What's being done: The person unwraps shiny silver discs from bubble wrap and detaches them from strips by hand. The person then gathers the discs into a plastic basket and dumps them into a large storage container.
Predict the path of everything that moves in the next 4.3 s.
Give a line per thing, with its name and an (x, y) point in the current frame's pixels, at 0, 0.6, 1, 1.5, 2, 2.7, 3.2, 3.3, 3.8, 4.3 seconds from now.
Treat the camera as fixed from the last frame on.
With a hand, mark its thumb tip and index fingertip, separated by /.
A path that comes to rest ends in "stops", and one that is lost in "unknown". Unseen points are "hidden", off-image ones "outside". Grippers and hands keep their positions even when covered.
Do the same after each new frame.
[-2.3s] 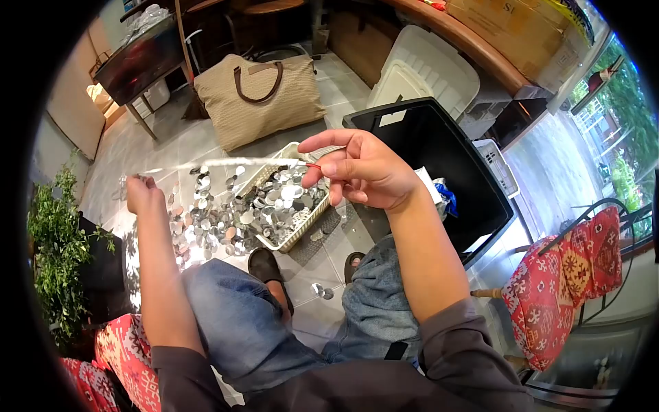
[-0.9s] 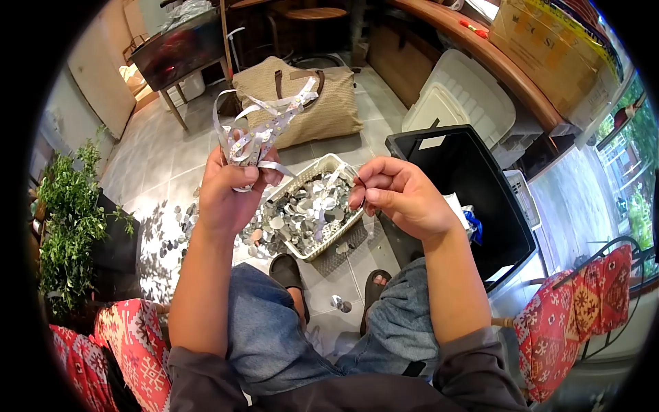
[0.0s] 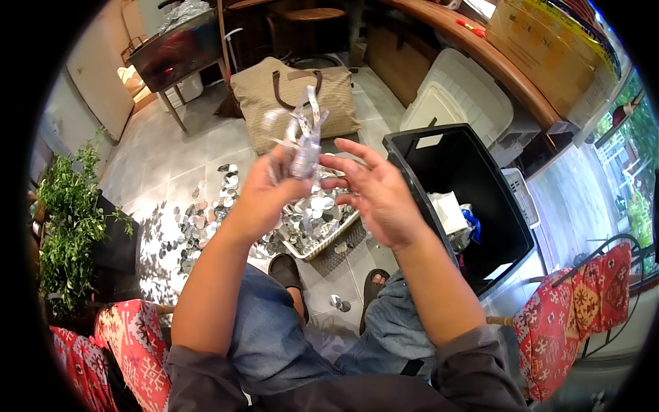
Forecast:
bundle of silver ribbon strips: (303, 139) (473, 187) (457, 188) (435, 190) stops
shiny silver disc garland: (288, 216) (288, 216) (288, 216) (290, 186) (278, 161) (277, 178) (285, 180) (296, 168) (291, 153) (287, 177)
left hand: (312, 192)/(315, 159) (316, 197)/(328, 169) (291, 210)/(292, 196) (316, 225)/(318, 202) (225, 149)/(225, 139) (318, 230)/(320, 197) (310, 206)/(313, 201) (300, 193)/(303, 184) (271, 187)/(270, 173) (309, 234)/(309, 217)
right hand: (345, 166)/(336, 151) (473, 194)/(491, 173) (368, 176)/(380, 148) (361, 177)/(368, 168) (352, 176)/(359, 167) (350, 177)/(358, 171) (360, 180)/(365, 174) (358, 181)/(363, 175) (338, 189)/(344, 189) (328, 202)/(343, 203)

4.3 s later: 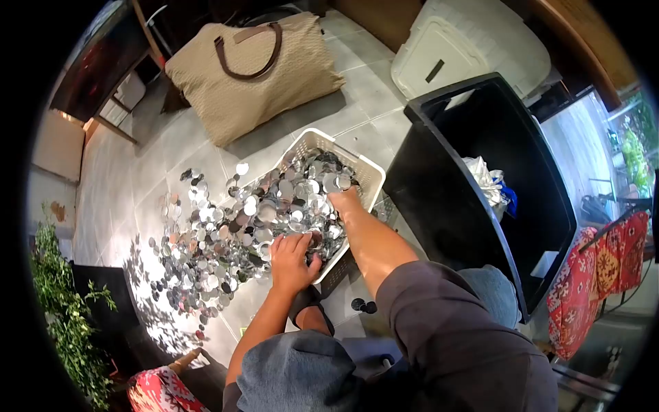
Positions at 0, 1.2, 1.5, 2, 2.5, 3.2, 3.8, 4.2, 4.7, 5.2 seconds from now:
shiny silver disc garland: (266, 221) (238, 238) (220, 251) (235, 259) (223, 265) (153, 314) (274, 242) (258, 225) (297, 212) (263, 212)
left hand: (316, 256)/(310, 234) (230, 279)/(218, 277) (257, 287)/(234, 281) (258, 275)/(238, 254) (250, 246)/(230, 269) (295, 226)/(291, 218) (232, 281)/(220, 285) (234, 239)/(207, 248) (248, 233)/(244, 223) (88, 138)/(71, 124)
right hand: (326, 193)/(344, 187) (278, 209)/(302, 179) (285, 279)/(280, 255) (349, 286)/(341, 274) (270, 239)/(281, 220) (269, 196)/(279, 128) (346, 216)/(347, 190) (344, 212)/(343, 192) (372, 336)/(371, 332) (354, 352)/(354, 345)

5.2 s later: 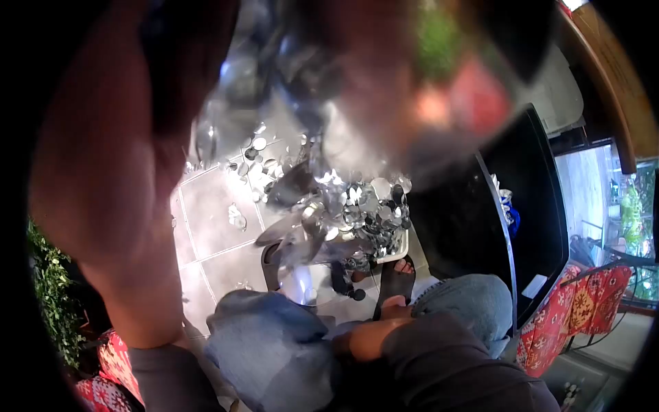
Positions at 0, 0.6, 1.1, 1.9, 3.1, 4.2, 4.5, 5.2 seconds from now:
shiny silver disc garland: (329, 191) (351, 198) (334, 187) (359, 193) (344, 195) (353, 179) (347, 196) (347, 196)
left hand: (134, 40)/(118, 11) (351, 236)/(374, 178) (240, 205)/(233, 196) (201, 198)/(183, 195) (254, 215)/(230, 203) (375, 212)/(379, 186) (288, 145)/(287, 138) (275, 167)/(274, 159)
right hand: (340, 337)/(341, 330) (388, 314)/(392, 298) (444, 197)/(453, 171) (363, 211)/(356, 163) (369, 254)/(370, 199) (424, 211)/(425, 158) (426, 210)/(426, 170) (416, 217)/(412, 169)

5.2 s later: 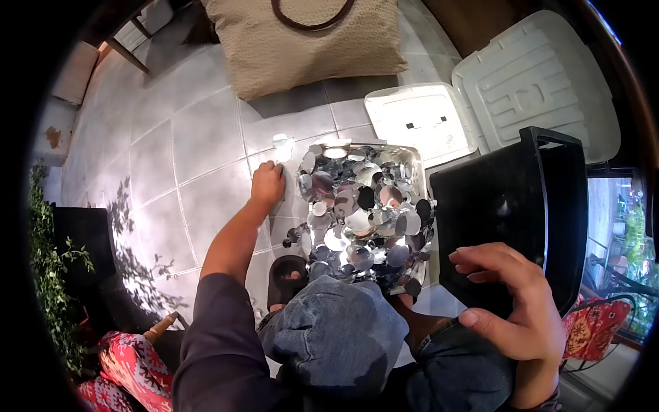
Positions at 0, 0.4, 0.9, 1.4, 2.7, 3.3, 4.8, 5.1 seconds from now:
short string of silver discs: (281, 145) (272, 151) (284, 174) (597, 251) hidden hidden hidden hidden
left hand: (283, 175)/(282, 165) (293, 170)/(288, 146) (289, 174)/(280, 154) (415, 271)/(436, 219) (306, 243)/(302, 247) unknown
right hand: (459, 321)/(464, 253) (457, 331)/(464, 264) (483, 313)/(494, 254) (591, 254)/(592, 238) (441, 215)/(436, 213) unknown

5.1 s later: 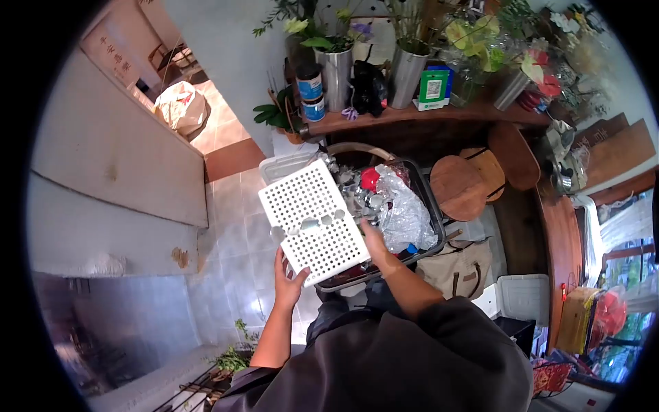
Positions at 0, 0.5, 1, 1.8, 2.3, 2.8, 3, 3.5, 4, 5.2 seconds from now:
shiny silver disc garland: (352, 194) (352, 194) (352, 194) (352, 194) (352, 194) (352, 194) (352, 194) (352, 194) (352, 194) (338, 214)
white perforated plastic basket: (313, 224) (313, 230) (300, 235) (302, 265) (485, 264) (433, 371) (438, 369) (494, 314) (494, 314) hidden
left hand: (306, 269)/(282, 248) (274, 239)/(295, 240) (265, 255)/(268, 260) (264, 298)/(273, 291) (285, 280)/(287, 277) (312, 274)/(312, 272) (337, 291)/(336, 287) (372, 323)/(371, 319) (325, 307)/(308, 296) (334, 248)/(314, 242)
right hand: (358, 222)/(351, 232) (354, 238)/(347, 250) (361, 242)/(359, 246) (354, 300)/(344, 285) (494, 314)/(499, 309) (453, 379)/(454, 378) (461, 376)/(461, 375) (484, 330)/(486, 329) (436, 338)/(435, 341) (320, 241)/(311, 219)

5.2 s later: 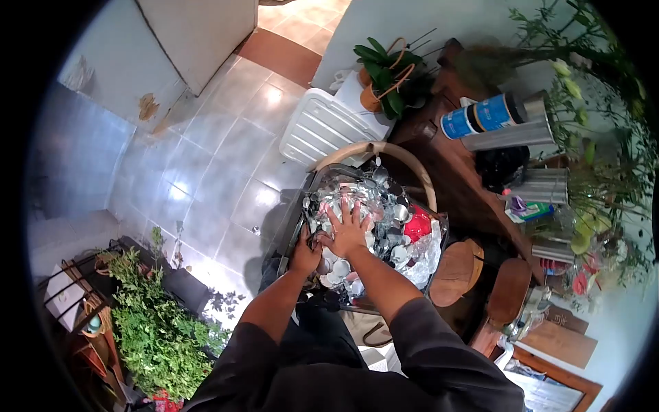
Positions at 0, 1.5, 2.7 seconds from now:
shiny silver disc garland: (355, 221) (336, 253) (350, 241)
left hand: (320, 247)/(306, 225) (261, 273)/(258, 263) (361, 261)/(356, 234)
right hand: (321, 239)/(330, 207) (375, 250)/(377, 243) (375, 274)/(368, 272)

